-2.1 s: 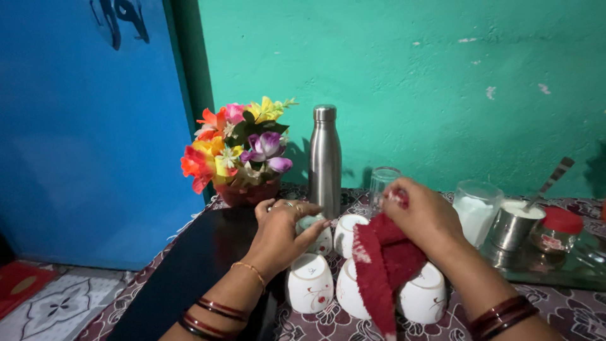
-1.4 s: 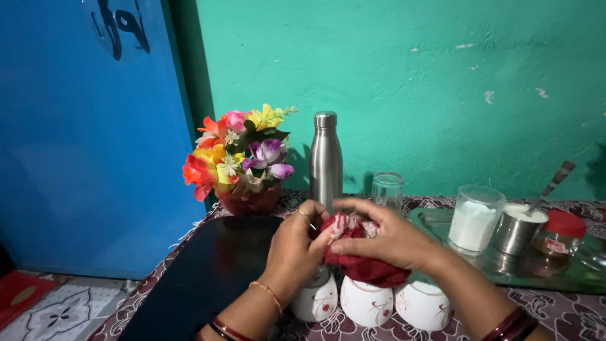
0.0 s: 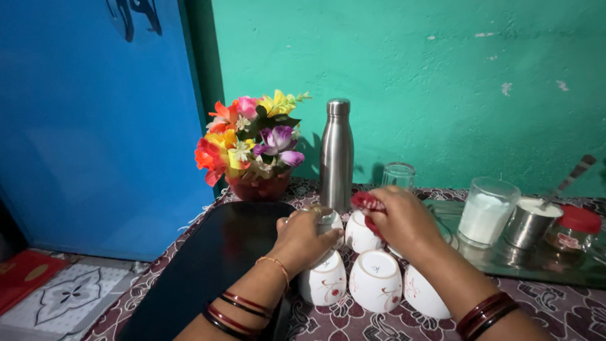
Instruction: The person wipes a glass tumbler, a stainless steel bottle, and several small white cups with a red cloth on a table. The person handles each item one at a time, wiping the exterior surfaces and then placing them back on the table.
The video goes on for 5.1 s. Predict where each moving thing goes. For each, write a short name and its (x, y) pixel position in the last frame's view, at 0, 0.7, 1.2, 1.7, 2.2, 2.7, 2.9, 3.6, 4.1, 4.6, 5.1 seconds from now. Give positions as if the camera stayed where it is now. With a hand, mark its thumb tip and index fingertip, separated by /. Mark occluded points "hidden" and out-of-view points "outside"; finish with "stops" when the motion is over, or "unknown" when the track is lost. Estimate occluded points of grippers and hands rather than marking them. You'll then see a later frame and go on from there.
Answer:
red cloth: (369, 208) (358, 220) (397, 224) (393, 226) (394, 218) (396, 209) (393, 215) (376, 201) (362, 227) (357, 223) (373, 219)
left hand: (339, 235)/(328, 212) (338, 235)/(326, 211) (338, 234)/(327, 212) (338, 234)/(326, 214) (343, 226)/(335, 206) (344, 230)/(341, 212) (345, 231)/(343, 212) (347, 240)/(343, 216) stops
right hand: (369, 217)/(367, 203) (368, 234)/(355, 217) (391, 228)/(402, 219) (405, 231)/(405, 225) (401, 237)/(405, 226) (407, 216)/(407, 209) (396, 233)/(406, 224) (382, 218)/(380, 202) (378, 239)/(363, 227) (370, 239)/(357, 214) (382, 225)/(368, 212)

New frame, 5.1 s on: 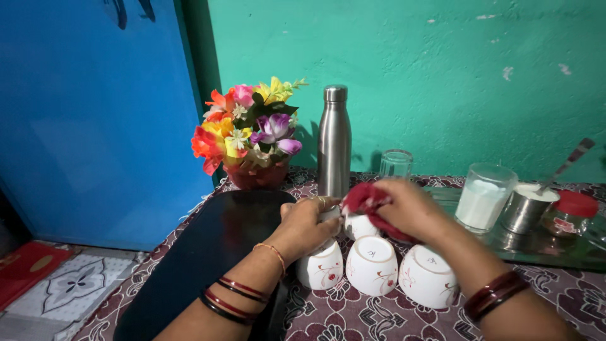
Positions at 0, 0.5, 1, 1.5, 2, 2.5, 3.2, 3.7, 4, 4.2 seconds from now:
red cloth: (369, 204) (394, 207) (398, 203) (365, 212) (376, 198) (339, 202) (389, 206) (357, 198) (428, 211) (474, 233)
left hand: (338, 223)/(338, 203) (338, 223)/(335, 203) (339, 224)/(335, 203) (338, 224)/(336, 203) (328, 218)/(324, 190) (329, 225)/(314, 187) (329, 227)/(310, 189) (326, 223)/(309, 186) (328, 216)/(320, 189) (379, 243)/(368, 202)
right hand: (378, 210)/(364, 197) (409, 218)/(408, 210) (405, 206)/(398, 196) (383, 224)/(360, 199) (385, 209)/(371, 190) (353, 204)/(328, 194) (339, 211)/(335, 210) (362, 191)/(341, 190) (436, 191)/(408, 167) (482, 216)/(457, 185)

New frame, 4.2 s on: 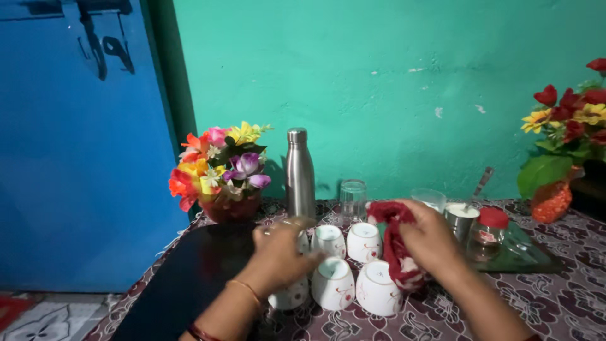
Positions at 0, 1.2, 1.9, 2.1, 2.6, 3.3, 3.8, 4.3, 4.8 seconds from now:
red cloth: (396, 242) (390, 283) (360, 260) (370, 260) (361, 257) (381, 281) (394, 271) (391, 278) (392, 281)
left hand: (323, 257)/(313, 222) (380, 303)/(350, 265) (368, 300)/(350, 257) (373, 300)/(347, 262) (370, 301)/(346, 264) (377, 310)/(336, 234) (328, 288)/(288, 234) (322, 287)/(283, 236) (329, 293)/(285, 242)
right hand: (400, 227)/(381, 203) (400, 280)/(373, 260) (372, 281)/(357, 257) (380, 284)/(371, 262) (361, 297)/(351, 259) (377, 286)/(374, 256) (336, 257)/(328, 248) (321, 283)/(318, 252) (341, 279)/(321, 261)

